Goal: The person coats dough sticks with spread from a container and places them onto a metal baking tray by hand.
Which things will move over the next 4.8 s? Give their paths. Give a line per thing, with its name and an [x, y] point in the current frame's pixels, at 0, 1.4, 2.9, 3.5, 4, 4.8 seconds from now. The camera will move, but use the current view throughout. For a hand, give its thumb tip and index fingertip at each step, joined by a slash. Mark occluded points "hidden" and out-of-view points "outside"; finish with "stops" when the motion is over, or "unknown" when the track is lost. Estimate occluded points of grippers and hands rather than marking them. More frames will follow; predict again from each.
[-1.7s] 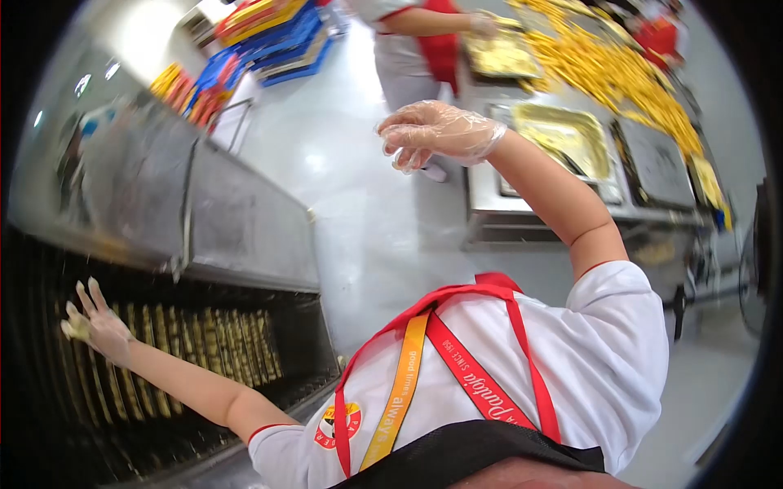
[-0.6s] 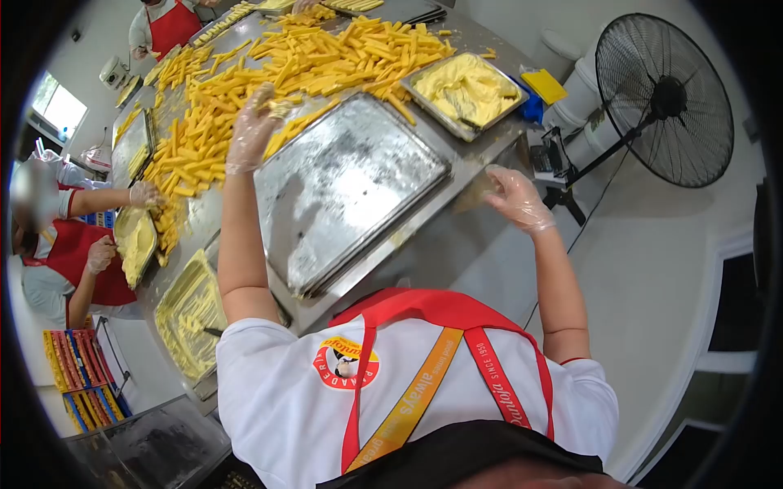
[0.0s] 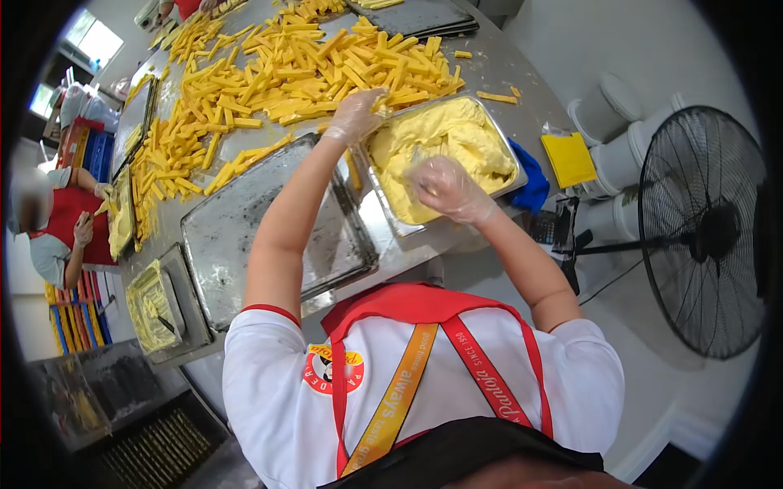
black-handled spatula: [416, 165] [444, 137] [451, 134] [451, 120] [425, 147] [432, 156]
yellow dough stick: hidden [399, 161] [193, 239] [187, 245] stops
left hand: [386, 112]/[384, 91] [387, 177]/[380, 154] [202, 251]/[194, 251] [207, 204]/[187, 197] [269, 145]/[277, 134] [322, 142]/[324, 129]
right hand: [417, 189]/[415, 181] [442, 129]/[441, 130] [439, 131]/[443, 132] [433, 129]/[437, 129] [420, 145]/[423, 138] [432, 152]/[433, 148]

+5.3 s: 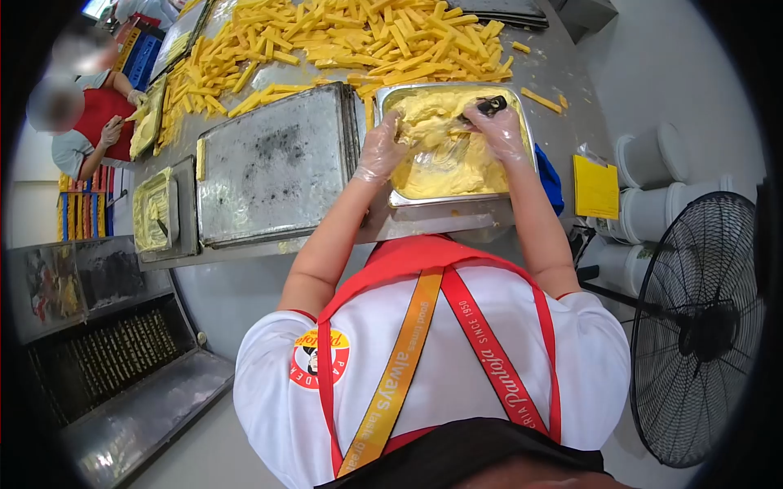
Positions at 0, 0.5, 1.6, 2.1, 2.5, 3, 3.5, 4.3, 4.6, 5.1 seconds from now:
black-handled spatula: [480, 111] [484, 108] [468, 119] [444, 134] [455, 120] [476, 104] [475, 101] [462, 110] [473, 114] [463, 120]
yellow dough stick: [414, 126] [422, 130] [204, 156] stops
yellow dough stick: hidden hidden hidden hidden hidden [376, 38] [417, 123] [405, 129] [300, 119] [215, 150]
left hand: [409, 140]/[400, 115] [410, 144]/[402, 125] [206, 175]/[199, 176] [232, 143]/[215, 138] [387, 61]/[377, 48] [389, 54]/[381, 47] [399, 132]/[391, 112] [395, 142]/[390, 134] [286, 139]/[281, 132] [213, 171]/[209, 170]
right hand: [469, 110]/[472, 109] [474, 108]/[478, 111] [456, 117]/[465, 120] [434, 138]/[438, 137] [449, 126]/[455, 127] [467, 113]/[469, 108] [464, 101]/[466, 101] [452, 108]/[455, 113] [459, 113]/[466, 115] [446, 120]/[452, 119]

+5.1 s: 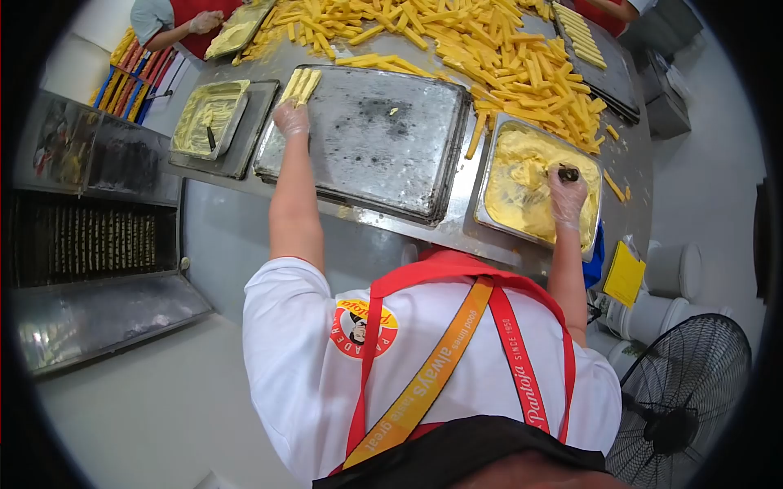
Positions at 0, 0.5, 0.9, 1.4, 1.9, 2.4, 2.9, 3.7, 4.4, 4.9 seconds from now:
black-handled spatula: [564, 175] [557, 176] [561, 173] [564, 175] [593, 169] [579, 171] [582, 181] [576, 167] [584, 169] [584, 173]
yellow dough stick: hidden hidden hidden [512, 101] [530, 164] [525, 165] [365, 81] [323, 88] stops
yellow dough stick: hidden hidden hidden hidden hidden hidden hidden hidden [502, 137] [530, 168]
left hand: [298, 105]/[294, 102] [429, 116]/[427, 99] [504, 111]/[510, 104] [511, 110]/[511, 99] [518, 165]/[522, 155] [511, 169]/[516, 149] [360, 100]/[355, 94] [442, 134]/[434, 112] [494, 145]/[486, 135] [513, 174]/[520, 159]
right hand: [551, 168]/[555, 170] [553, 172]/[557, 167] [556, 173]/[559, 169] [562, 179]/[563, 175] [584, 167]/[587, 166] [575, 164]/[570, 167] [571, 174]/[573, 178] [557, 166]/[560, 166] [572, 173]/[573, 168] [578, 171]/[578, 170]

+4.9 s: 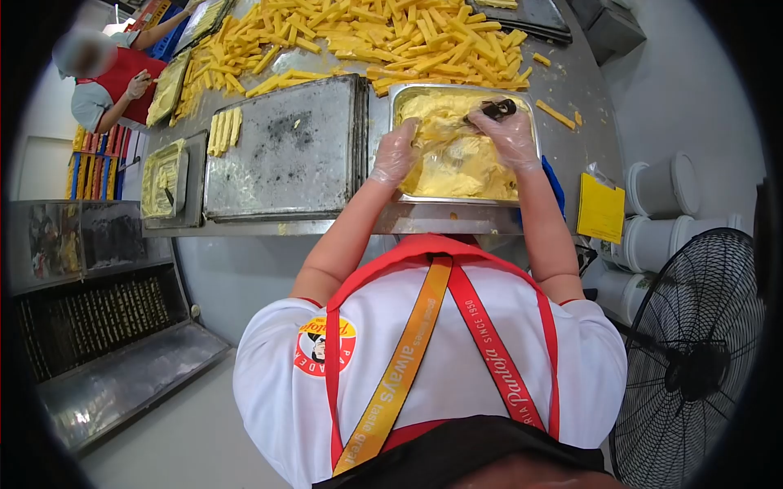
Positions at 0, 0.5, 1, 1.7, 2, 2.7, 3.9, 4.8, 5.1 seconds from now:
yellow dough stick: [434, 130] [432, 132] [241, 123] stops
yellow dough stick: hidden hidden hidden hidden hidden [437, 123] [321, 132] stops
left hand: [416, 143]/[417, 124] [413, 148]/[414, 135] [247, 139]/[241, 142] [299, 102]/[287, 93] [403, 67]/[398, 53] [429, 130]/[428, 119] [301, 142]/[302, 123] [419, 67]/[424, 63] [418, 67]/[419, 60]

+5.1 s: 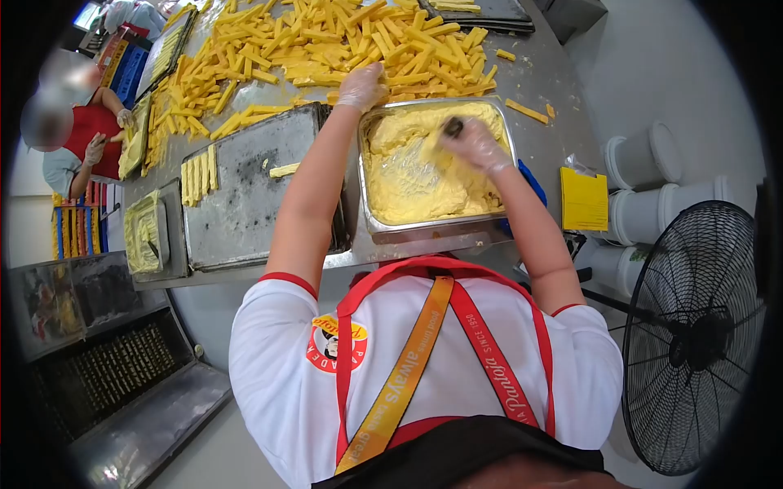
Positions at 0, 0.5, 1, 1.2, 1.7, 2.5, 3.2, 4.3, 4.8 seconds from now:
black-handled spatula: [449, 132] [470, 120] [458, 127] [459, 128] [458, 135] [454, 114] [464, 104] [461, 126] [463, 132]
yellow dough stick: [382, 81] [410, 142] [403, 148] [401, 148] [231, 154] [218, 166] stops
yellow dough stick: hidden hidden hidden hidden hidden hidden [371, 58] [392, 146] [249, 143]
left hand: [379, 86]/[379, 78] [394, 154]/[385, 129] [390, 159]/[383, 144] [391, 161]/[382, 155] [241, 174]/[233, 173] [308, 111]/[290, 98] [375, 64]/[373, 55] [381, 158]/[372, 151] [259, 166]/[250, 164]
right hand: [441, 142]/[444, 137] [456, 123]/[461, 119] [446, 126]/[450, 130] [444, 130]/[449, 129] [444, 135]/[452, 136] [441, 121]/[445, 116] [448, 118]/[453, 115] [443, 132]/[449, 130] [447, 133]/[454, 138]

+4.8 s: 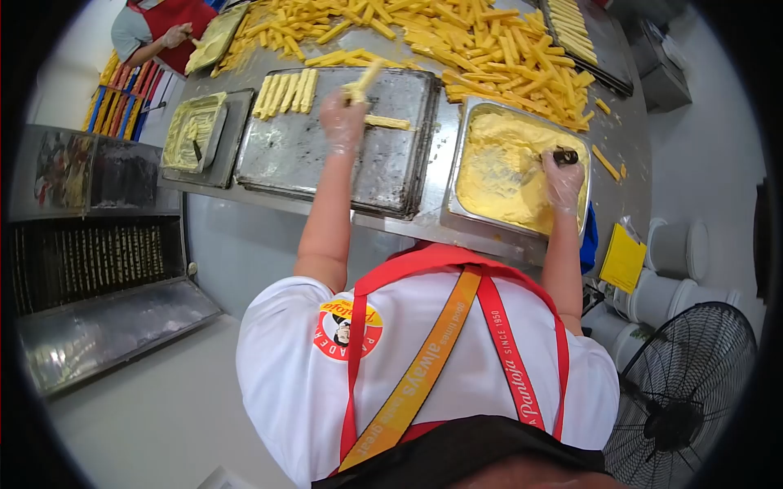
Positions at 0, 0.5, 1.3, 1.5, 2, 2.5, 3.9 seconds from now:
black-handled spatula: [560, 158] [548, 157] [555, 143] [532, 151] [578, 146] [560, 152] [540, 165]
yellow dough stick: [365, 79] [320, 90] [316, 96] stops
yellow dough stick: hidden hidden hidden [495, 58] [509, 126] [500, 148] [327, 93]
left hand: [364, 105]/[355, 99] [316, 112]/[304, 111] [508, 75]/[492, 63] [501, 76]/[486, 69] [492, 127]/[494, 112] [488, 153]/[488, 128] [309, 123]/[297, 125]
right hand: [547, 152]/[550, 159] [532, 153]/[538, 154] [544, 144]/[546, 140] [527, 154]/[530, 149] [561, 148]/[568, 144] [550, 146]/[549, 148] [525, 161]/[530, 160]

